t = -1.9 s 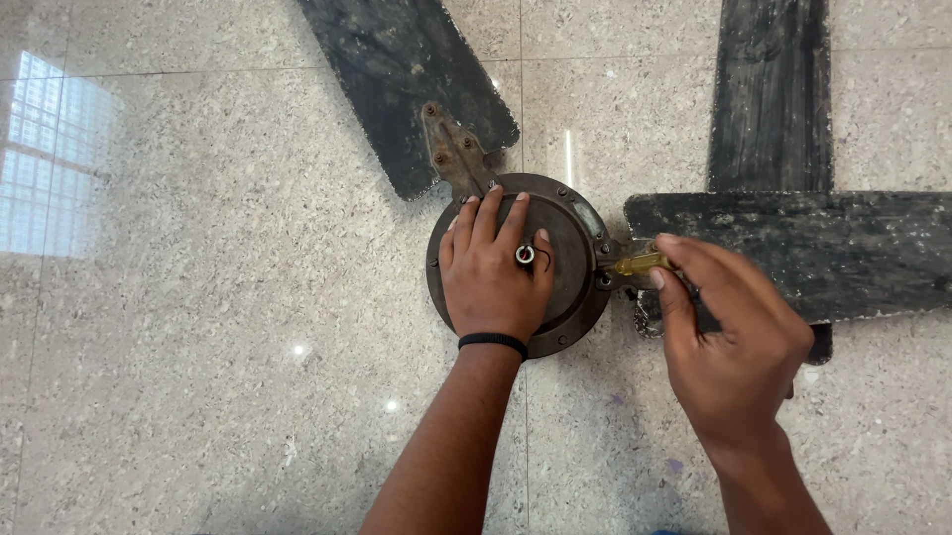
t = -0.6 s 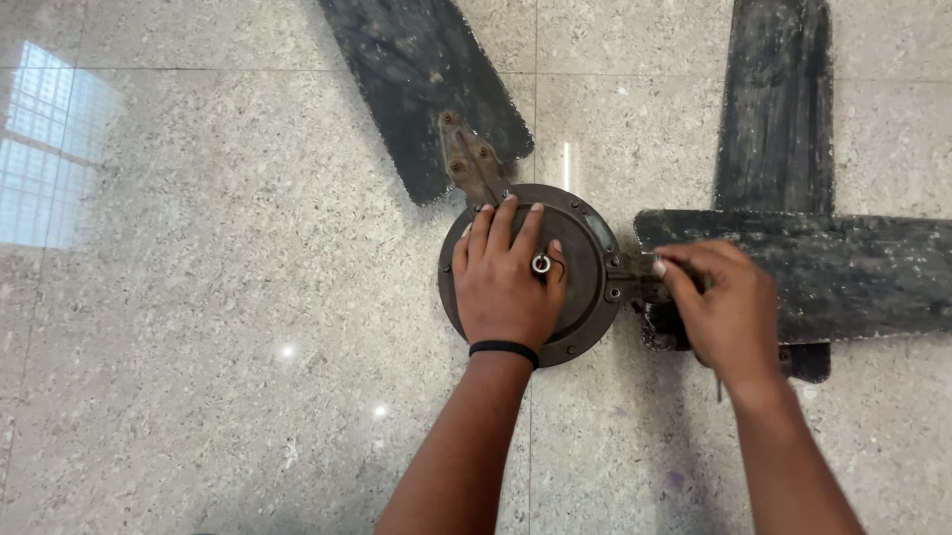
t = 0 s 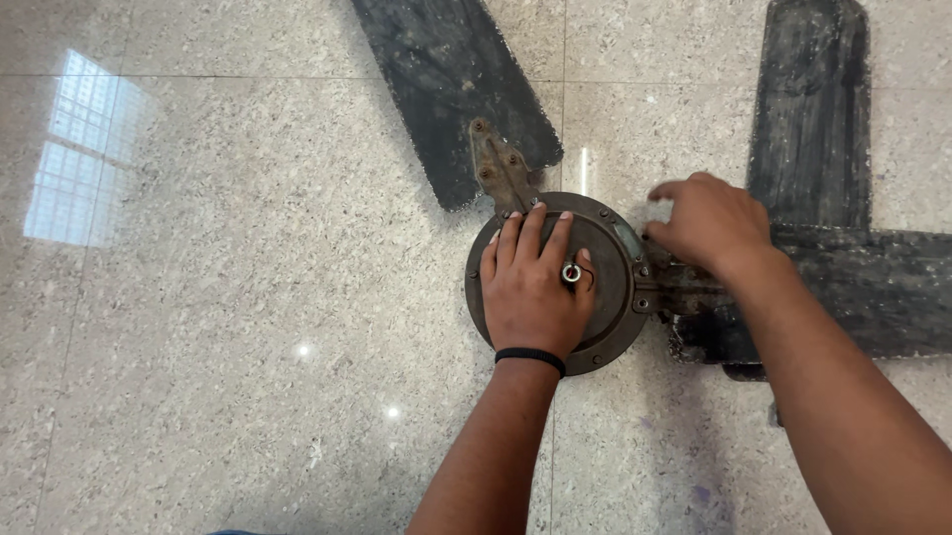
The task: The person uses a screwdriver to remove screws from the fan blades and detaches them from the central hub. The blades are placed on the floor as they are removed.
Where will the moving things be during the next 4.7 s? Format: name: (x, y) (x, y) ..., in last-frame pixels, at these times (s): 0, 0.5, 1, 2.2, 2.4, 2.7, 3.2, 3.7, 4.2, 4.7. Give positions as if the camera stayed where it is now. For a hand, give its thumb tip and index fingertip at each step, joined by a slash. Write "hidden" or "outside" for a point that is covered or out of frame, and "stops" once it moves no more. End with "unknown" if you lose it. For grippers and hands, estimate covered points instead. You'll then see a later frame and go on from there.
yellow-handled screwdriver: (745, 323) (758, 301) (722, 275) (704, 253) (690, 253) (680, 254) (670, 257) (677, 255) stops
right hand: (658, 230)/(661, 205) (762, 282)/(777, 244) (738, 278)/(758, 269) (700, 264)/(710, 246) (702, 259)/(717, 252) (695, 250)/(711, 252) (695, 263)/(689, 250) (691, 258)/(706, 262) (705, 263)/(694, 269) (694, 259)/(715, 283)

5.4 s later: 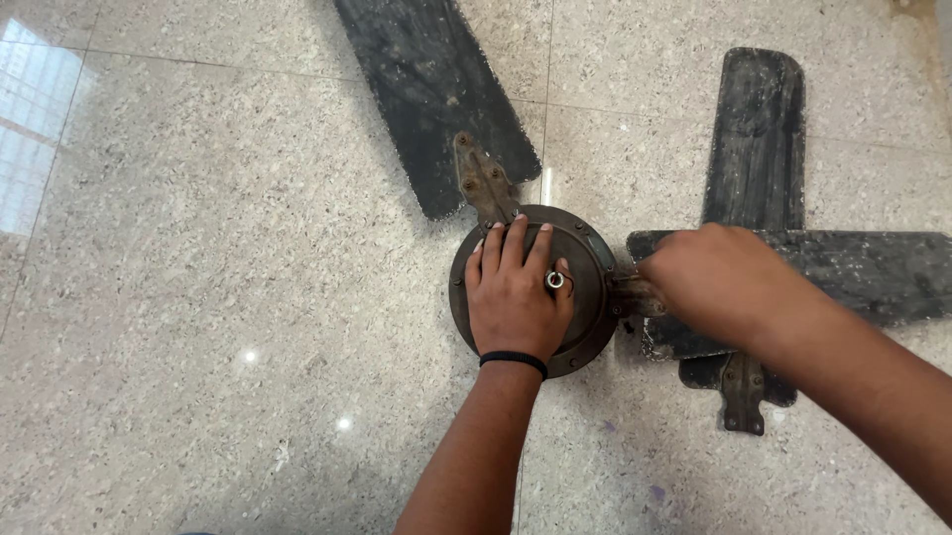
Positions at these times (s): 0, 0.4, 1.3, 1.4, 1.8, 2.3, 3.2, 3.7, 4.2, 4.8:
yellow-handled screwdriver: hidden hidden (639, 277) (634, 280) (635, 278) (677, 273) (661, 270) (667, 286) stops
right hand: (669, 284)/(674, 288) (664, 277)/(670, 285) (669, 279)/(668, 281) (673, 271)/(671, 270) (668, 295)/(668, 286) (659, 274)/(665, 246) (670, 270)/(680, 230) (690, 291)/(708, 260) (686, 282)/(700, 259) (690, 280)/(704, 268)

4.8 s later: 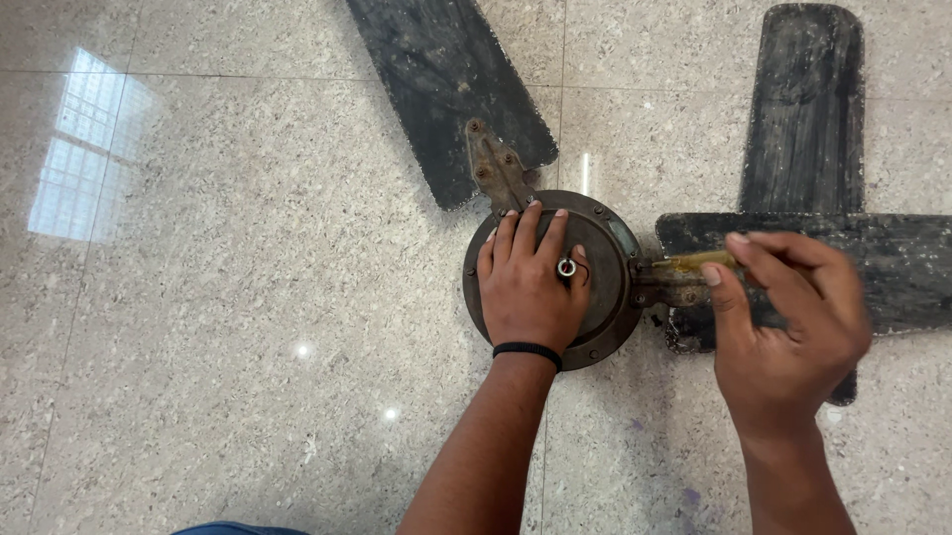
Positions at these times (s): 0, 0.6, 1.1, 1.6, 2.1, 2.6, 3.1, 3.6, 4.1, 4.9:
right hand: (718, 263)/(734, 249) (715, 260)/(734, 250) (712, 261)/(726, 247) (710, 262)/(723, 247) (710, 258)/(726, 243) (710, 258)/(723, 243) (709, 260)/(722, 241) (700, 257)/(713, 242) (700, 255)/(718, 233) (706, 260)/(718, 237)

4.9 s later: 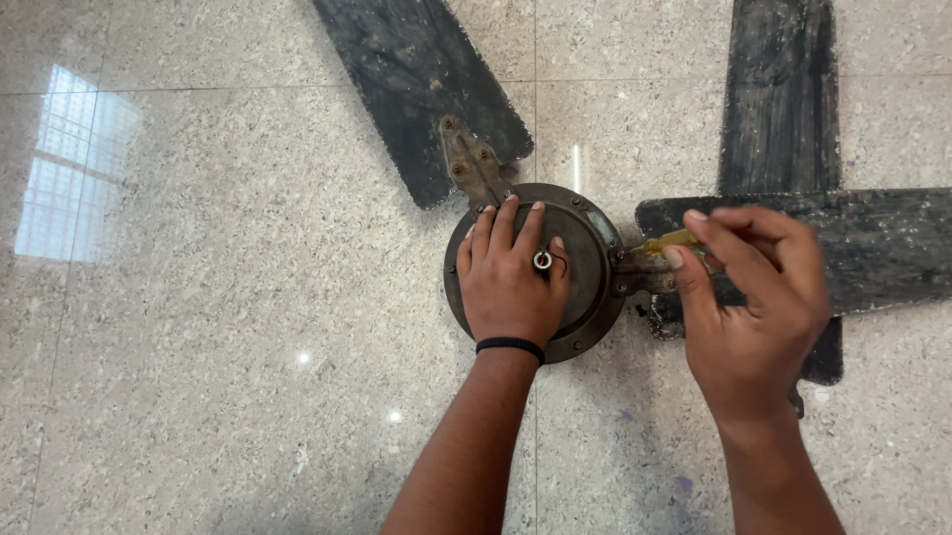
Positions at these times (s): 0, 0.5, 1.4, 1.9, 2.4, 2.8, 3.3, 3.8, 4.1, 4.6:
right hand: (683, 246)/(693, 223) (675, 243)/(691, 221) (693, 233)/(700, 217) (699, 237)/(709, 210) (698, 233)/(704, 211) (704, 231)/(707, 207) (684, 242)/(690, 215) (679, 242)/(684, 219) (686, 237)/(691, 208) (688, 235)/(694, 211)

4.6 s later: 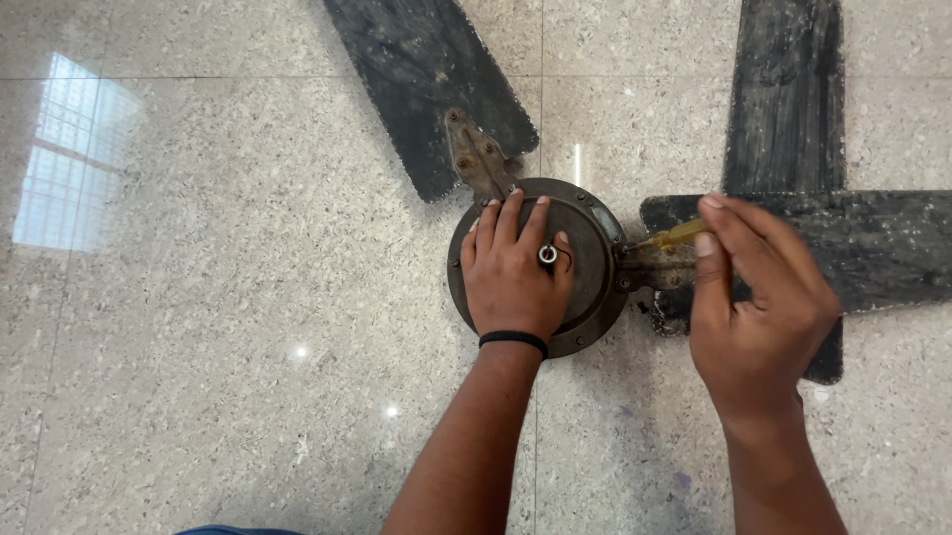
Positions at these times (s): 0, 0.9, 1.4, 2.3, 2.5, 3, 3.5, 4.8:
yellow-handled screwdriver: (674, 235) (676, 235) (671, 234) (659, 242) (662, 240) (693, 243) (672, 296) (705, 353)
right hand: (696, 231)/(703, 206) (694, 229)/(700, 200) (678, 243)/(699, 211) (658, 248)/(681, 218) (684, 238)/(694, 211) (742, 222)/(740, 212) (632, 261)/(637, 242) (694, 255)/(684, 231)

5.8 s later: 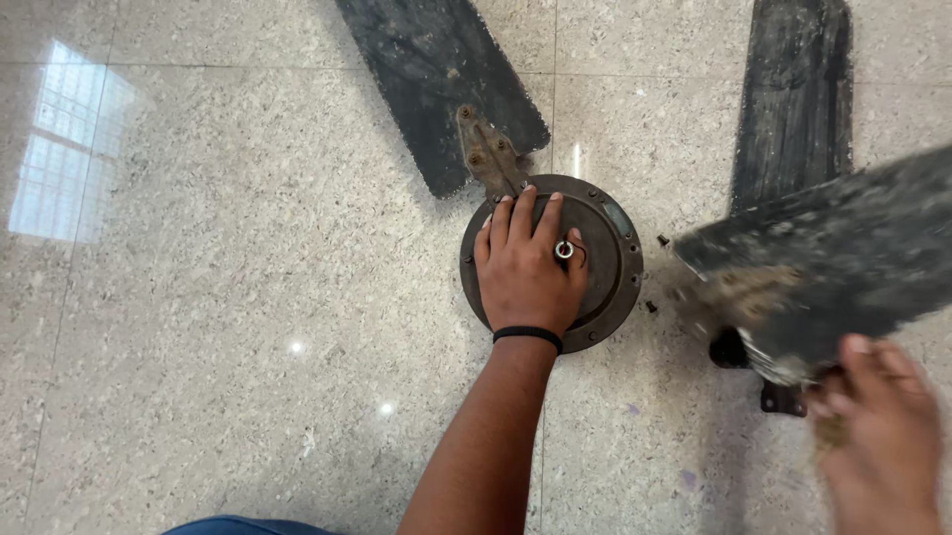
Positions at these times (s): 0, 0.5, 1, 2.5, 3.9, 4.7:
yellow-handled screwdriver: (830, 432) (866, 394) (893, 365) (890, 363) (743, 399) (750, 403)
black fan blade with bracket: (833, 260) (856, 190) (812, 187) (794, 193) (867, 207) (867, 207)
black fan blade with bracket: (443, 79) (443, 79) (443, 79) (443, 79) (606, 49) (829, 105)
left hand: (571, 232)/(557, 196) (572, 236)/(559, 201) (576, 237)/(562, 201) (574, 233)/(560, 199) (590, 266)/(535, 197) (567, 292)/(562, 219)
right hand: (864, 349)/(860, 363) (925, 321)/(912, 337) (868, 287)/(854, 303) (841, 304)/(859, 301) (746, 326)/(744, 306) (758, 334)/(754, 305)

